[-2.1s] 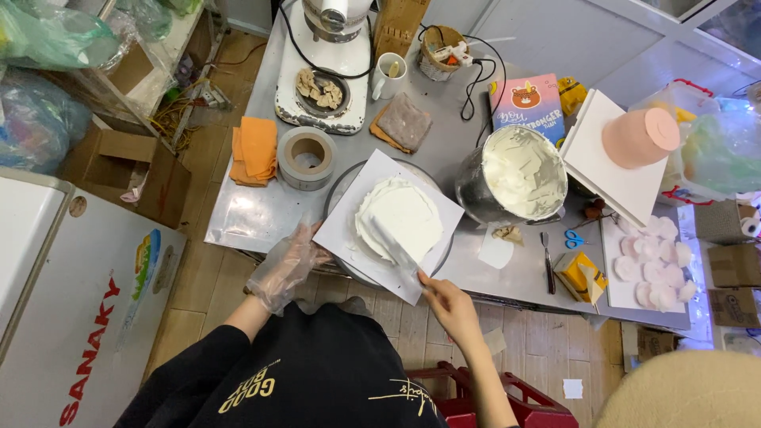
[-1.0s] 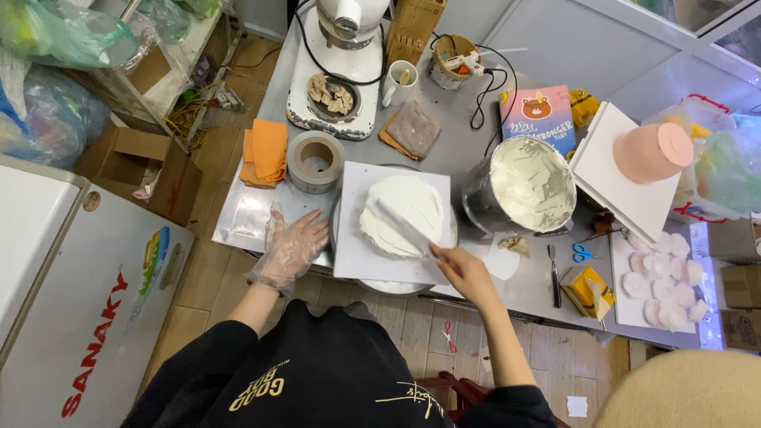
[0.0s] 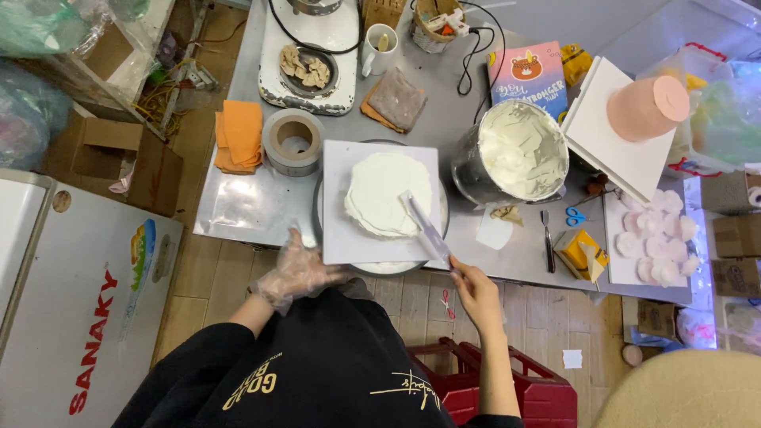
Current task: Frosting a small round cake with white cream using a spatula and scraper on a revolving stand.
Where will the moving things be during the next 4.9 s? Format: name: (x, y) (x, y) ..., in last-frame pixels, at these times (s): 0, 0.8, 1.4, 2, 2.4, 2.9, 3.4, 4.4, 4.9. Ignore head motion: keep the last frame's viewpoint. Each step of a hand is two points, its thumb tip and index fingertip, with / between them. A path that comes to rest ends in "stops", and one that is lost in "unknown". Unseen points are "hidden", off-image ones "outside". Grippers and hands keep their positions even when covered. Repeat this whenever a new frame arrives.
metal icing spatula with pink handle: (434, 238) (425, 251) (418, 247) (412, 248) (412, 247) (526, 239) (400, 211) (377, 211) (384, 213)
round white frosted cake on square board: (386, 196) (392, 207) (386, 204) (392, 202) (387, 212) (390, 209) (398, 216) (376, 216) (392, 208)
round metal revolving cake stand: (382, 208) (379, 212) (383, 211) (378, 212) (380, 215) (379, 212) (389, 220) (371, 227) (383, 225)
left hand: (288, 222)/(339, 239) (291, 204)/(340, 237) (251, 199)/(307, 191) (301, 218)/(352, 255) (249, 213)/(312, 213) (283, 235)/(335, 254) (304, 242)/(348, 257) (264, 228)/(325, 225) (281, 235)/(329, 233)
right hand: (454, 277)/(451, 263) (440, 290)/(438, 274) (432, 287)/(432, 271) (425, 289)/(424, 273) (426, 281)/(423, 265) (520, 281)/(523, 260) (390, 215)/(391, 208) (386, 209)/(389, 216) (392, 203)/(395, 211)

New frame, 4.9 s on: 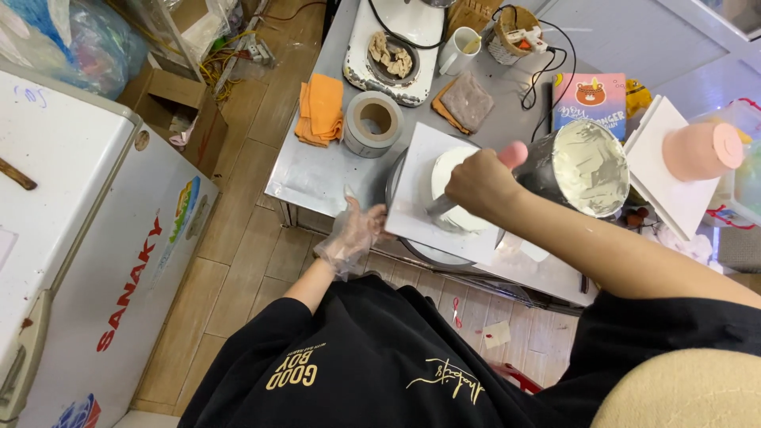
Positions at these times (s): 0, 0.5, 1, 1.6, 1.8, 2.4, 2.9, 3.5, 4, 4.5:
metal icing spatula with pink handle: (466, 190) (471, 174) (469, 188) (462, 204) (465, 198) (455, 184) (469, 196) (476, 213) (465, 216) (469, 202)
round white frosted cake on square board: (457, 191) (463, 194) (456, 200) (455, 208) (453, 200) (446, 196) (450, 187) (459, 193) (446, 195) (448, 180)
left hand: (345, 195)/(387, 204) (341, 195)/(376, 212) (388, 204)/(386, 191) (413, 240)/(407, 232) (387, 212)/(386, 201) (387, 188)/(401, 194) (328, 178)/(363, 172) (345, 181)/(381, 200) (329, 162)/(379, 167) (339, 172)/(391, 183)
right hand: (477, 182)/(477, 191) (480, 168)/(480, 178) (480, 182)/(482, 193) (474, 200)/(474, 208) (473, 196)/(469, 204) (459, 182)/(460, 192) (482, 190)/(478, 200) (492, 208)/(491, 217) (480, 213)/(477, 222) (483, 198)/(478, 206)

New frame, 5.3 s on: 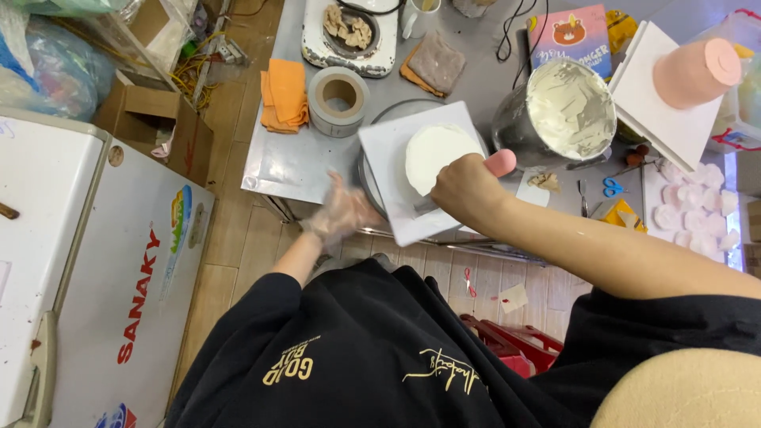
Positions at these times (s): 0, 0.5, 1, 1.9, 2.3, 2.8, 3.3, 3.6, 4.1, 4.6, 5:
metal icing spatula with pink handle: (455, 189) (476, 186) (607, 130) (704, 168) (679, 138) (597, 118) (606, 115) (586, 122) (668, 91) (482, 129) (429, 153)
round white frosted cake on square board: (435, 165) (424, 153) (432, 150) (409, 153) (409, 153) (409, 153) (409, 153) (409, 153) (425, 152) (436, 146) (438, 156)
left hand: (325, 166)/(379, 183) (322, 173)/(372, 187) (407, 209)/(398, 203) (411, 225)/(407, 227) (407, 225)/(401, 223) (419, 221)/(409, 227) (430, 217)/(424, 218) (430, 218)/(424, 223) (416, 218)/(402, 231) (398, 216)/(392, 204) (384, 213)/(381, 208)
right hand: (464, 184)/(461, 194) (483, 184)/(479, 191) (600, 175)/(611, 144) (728, 177)/(715, 177) (651, 141)/(684, 147) (609, 119)/(613, 123) (609, 116)/(608, 126) (597, 119)/(596, 121) (681, 108)/(672, 104) (501, 138)/(486, 126) (442, 148)/(442, 155)

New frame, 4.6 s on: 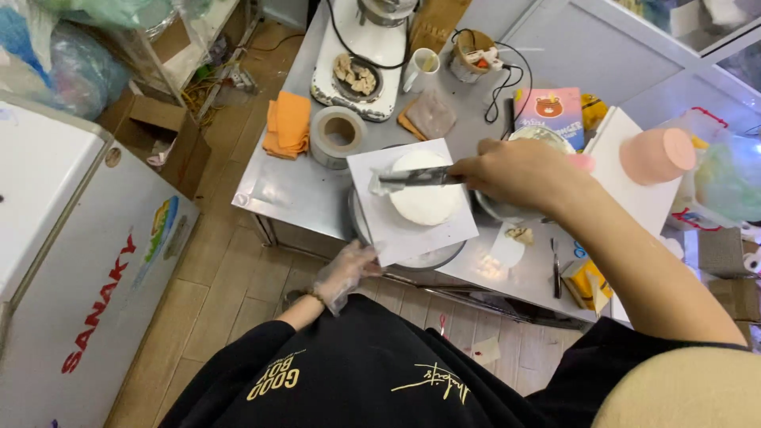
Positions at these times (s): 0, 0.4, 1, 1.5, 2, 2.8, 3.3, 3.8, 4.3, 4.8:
metal icing spatula with pink handle: (458, 175) (412, 193) (409, 178) (408, 173) (423, 199) (426, 202) (424, 164) (589, 159) (574, 179) (520, 169)
round white frosted cake on square board: (420, 191) (421, 201) (423, 201) (424, 211) (424, 206) (428, 211) (426, 220) (415, 202) (422, 212) (429, 223)
round metal revolving cake stand: (411, 209) (410, 219) (412, 219) (416, 225) (409, 217) (411, 214) (408, 217) (393, 209) (401, 219) (412, 219)
left hand: (375, 248)/(372, 237) (363, 244)/(361, 239) (376, 265)/(375, 260) (385, 277)/(389, 278) (337, 201)/(340, 207) (354, 227)/(351, 222) (349, 221)/(348, 222) (383, 260)/(379, 261) (384, 253)/(379, 257) (348, 214)/(349, 215)
right hand: (473, 185)/(461, 173) (423, 190)/(423, 196) (417, 172)/(415, 184) (410, 175)/(417, 177) (431, 197)/(432, 202) (435, 202)/(436, 206) (438, 164)/(432, 167) (584, 159)/(585, 162) (580, 180)/(579, 187) (560, 187)/(535, 173)

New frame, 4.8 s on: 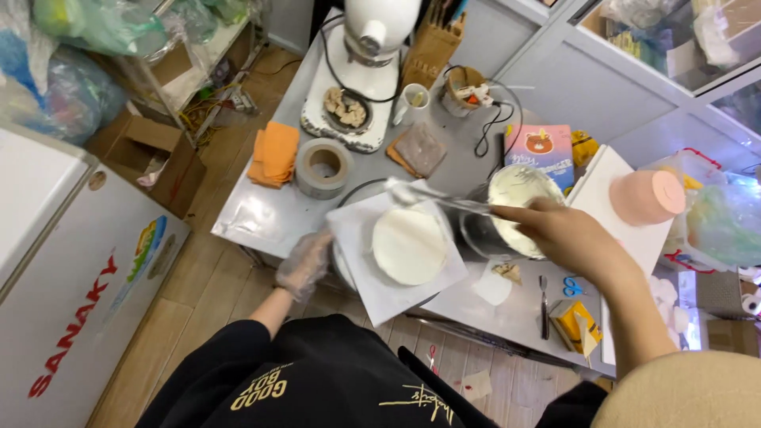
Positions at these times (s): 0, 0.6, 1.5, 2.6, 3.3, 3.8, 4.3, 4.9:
metal icing spatula with pink handle: (482, 208) (388, 229) (389, 216) (376, 225) (376, 229) (379, 229) (398, 167) (385, 196)
round white frosted cake on square board: (407, 247) (397, 238) (399, 242) (375, 232) (370, 226) (376, 227) (392, 227) (371, 236)
round metal revolving cake stand: (391, 241) (380, 230) (382, 234) (369, 237) (363, 238) (368, 241) (384, 241) (362, 248)
left hand: (318, 241)/(319, 242) (357, 292)/(356, 286) (344, 288)/(348, 280) (345, 299)/(344, 275) (317, 272)/(326, 250) (305, 250)/(311, 233) (353, 310)/(362, 290) (324, 262)/(326, 251)
right hand: (520, 229)/(497, 213) (395, 221)/(395, 228) (389, 214)/(397, 219) (382, 220)/(385, 229) (383, 222)/(383, 229) (384, 226)/(382, 234) (390, 169)/(403, 169) (379, 201)/(386, 199)

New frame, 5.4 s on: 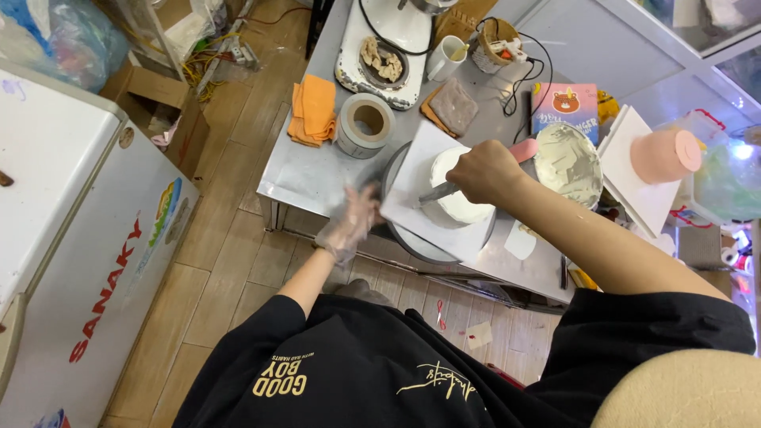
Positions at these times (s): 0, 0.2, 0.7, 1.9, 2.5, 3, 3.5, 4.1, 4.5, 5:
metal icing spatula with pink handle: (470, 177) (472, 181) (460, 193) (463, 205) (452, 205) (599, 200) (572, 237) (525, 232) (480, 217) (580, 204)
round white frosted cake on square board: (454, 189) (457, 192) (451, 197) (456, 197) (438, 193) (448, 185) (446, 186) (454, 187) (446, 188) (453, 184)
round metal revolving cake stand: (439, 201) (434, 198) (438, 195) (436, 200) (431, 197) (443, 200) (442, 204) (451, 199) (446, 199) (454, 194)
left hand: (342, 181)/(375, 179) (347, 186)/(379, 204) (339, 177)/(390, 190) (338, 174)/(375, 191) (321, 172)/(365, 163) (382, 213)/(391, 214) (416, 268)/(418, 258) (439, 261)/(430, 255) (426, 263)/(423, 263) (441, 265)/(439, 262)
right hand: (469, 179)/(473, 180) (470, 185)/(474, 185) (464, 192)/(467, 196) (472, 202)/(472, 206) (457, 210)/(455, 211) (596, 234)/(606, 205) (563, 273)/(568, 254) (531, 264)/(527, 244) (496, 251)/(489, 232) (563, 238)/(574, 220)

